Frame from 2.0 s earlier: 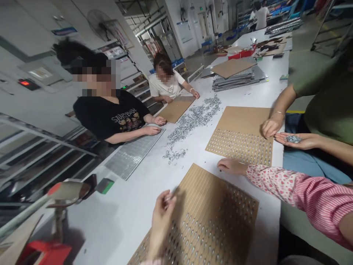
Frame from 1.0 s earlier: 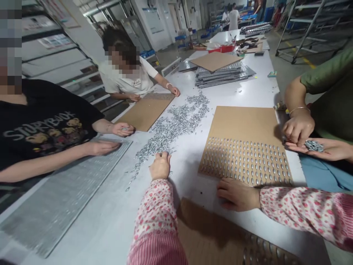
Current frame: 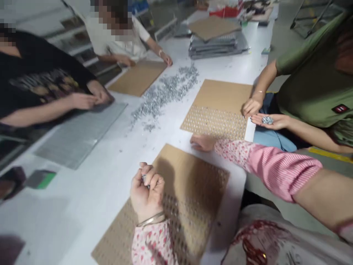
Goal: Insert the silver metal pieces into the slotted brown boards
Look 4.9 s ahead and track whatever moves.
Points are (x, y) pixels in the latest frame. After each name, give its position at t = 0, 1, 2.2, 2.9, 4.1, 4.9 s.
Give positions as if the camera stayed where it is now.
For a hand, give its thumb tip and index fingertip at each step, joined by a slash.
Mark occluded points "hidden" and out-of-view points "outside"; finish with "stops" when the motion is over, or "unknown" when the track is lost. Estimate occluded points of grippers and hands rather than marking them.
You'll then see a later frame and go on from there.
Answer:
handful of silver metal pieces: (146, 179) outside (197, 233) (196, 242) (198, 235) (200, 234)
left hand: (144, 171)/(140, 169) (237, 262)/outside (192, 209)/(193, 211) (194, 211)/(195, 211) (198, 209)/(197, 206) (196, 209)/(196, 204)
right hand: (193, 148)/(193, 147) (215, 250)/(215, 247) (190, 187)/(191, 188) (195, 214)/(195, 206) (192, 181)/(194, 178) (196, 206)/(198, 202)

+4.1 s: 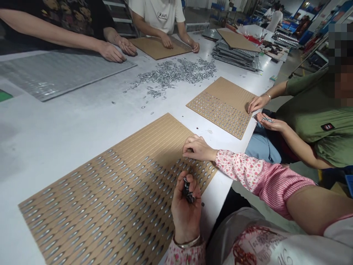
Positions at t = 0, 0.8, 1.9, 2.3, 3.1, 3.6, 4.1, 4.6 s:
handful of silver metal pieces: (188, 192) (189, 193) (191, 193) (190, 191) (194, 194) (191, 191) (194, 189) (192, 188)
left hand: (184, 179)/(184, 176) (184, 178)/(183, 175) (188, 177)/(186, 180) (189, 177)/(189, 173) (192, 181)/(188, 174) (189, 177)/(189, 176) (190, 176)/(192, 176) (189, 180)/(190, 177)
right hand: (182, 156)/(185, 154) (186, 172)/(187, 171) (188, 166)/(187, 163) (191, 150)/(192, 149) (190, 147)/(192, 146) (188, 166)/(190, 166) (190, 173)/(192, 173) (195, 137)/(198, 139)

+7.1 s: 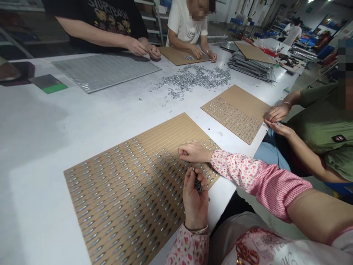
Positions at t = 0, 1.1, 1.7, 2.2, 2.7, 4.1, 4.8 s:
right hand: (181, 156)/(183, 156) (187, 153)/(186, 154) (185, 155)/(187, 154) (190, 162)/(189, 161) (193, 146)/(195, 146) (198, 143)/(197, 144) (197, 159)/(197, 158)

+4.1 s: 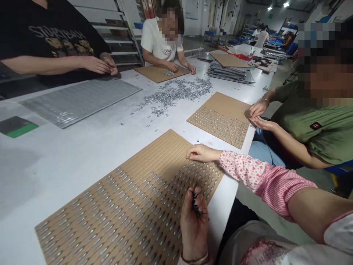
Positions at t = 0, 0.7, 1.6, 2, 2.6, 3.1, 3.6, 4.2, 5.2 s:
right hand: (189, 158)/(188, 159) (189, 177)/(189, 175) (193, 156)/(192, 157) (192, 157)/(192, 157) (193, 193)/(193, 189) (195, 150)/(195, 150) (194, 151)/(196, 150) (188, 192)/(187, 189) (169, 177)/(171, 177)

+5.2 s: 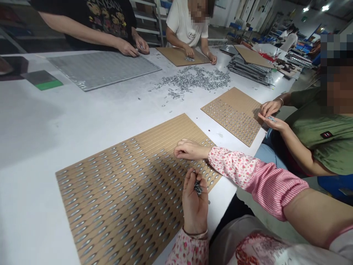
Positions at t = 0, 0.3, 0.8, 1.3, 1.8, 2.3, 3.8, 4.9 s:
left hand: (194, 173)/(192, 170) (189, 173)/(186, 173) (190, 176)/(192, 171) (193, 176)/(193, 170) (182, 176)/(189, 167) (193, 177)/(194, 172) stops
right hand: (176, 157)/(178, 158) (183, 165)/(184, 164) (183, 150)/(187, 151) (183, 152)/(187, 151) (193, 177)/(192, 172) (193, 144)/(192, 145) (193, 140)/(195, 142) (196, 159)/(196, 160)

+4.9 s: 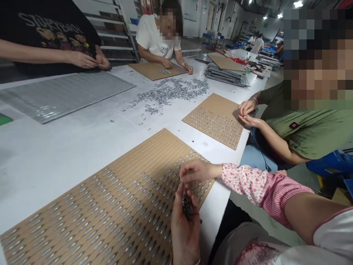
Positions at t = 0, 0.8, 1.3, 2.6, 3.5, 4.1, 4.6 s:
right hand: (180, 178)/(181, 178) (182, 155)/(184, 153) (183, 166)/(185, 166) (176, 159)/(180, 156) (180, 198)/(184, 194) (157, 175)/(163, 173) (156, 175)/(164, 172)

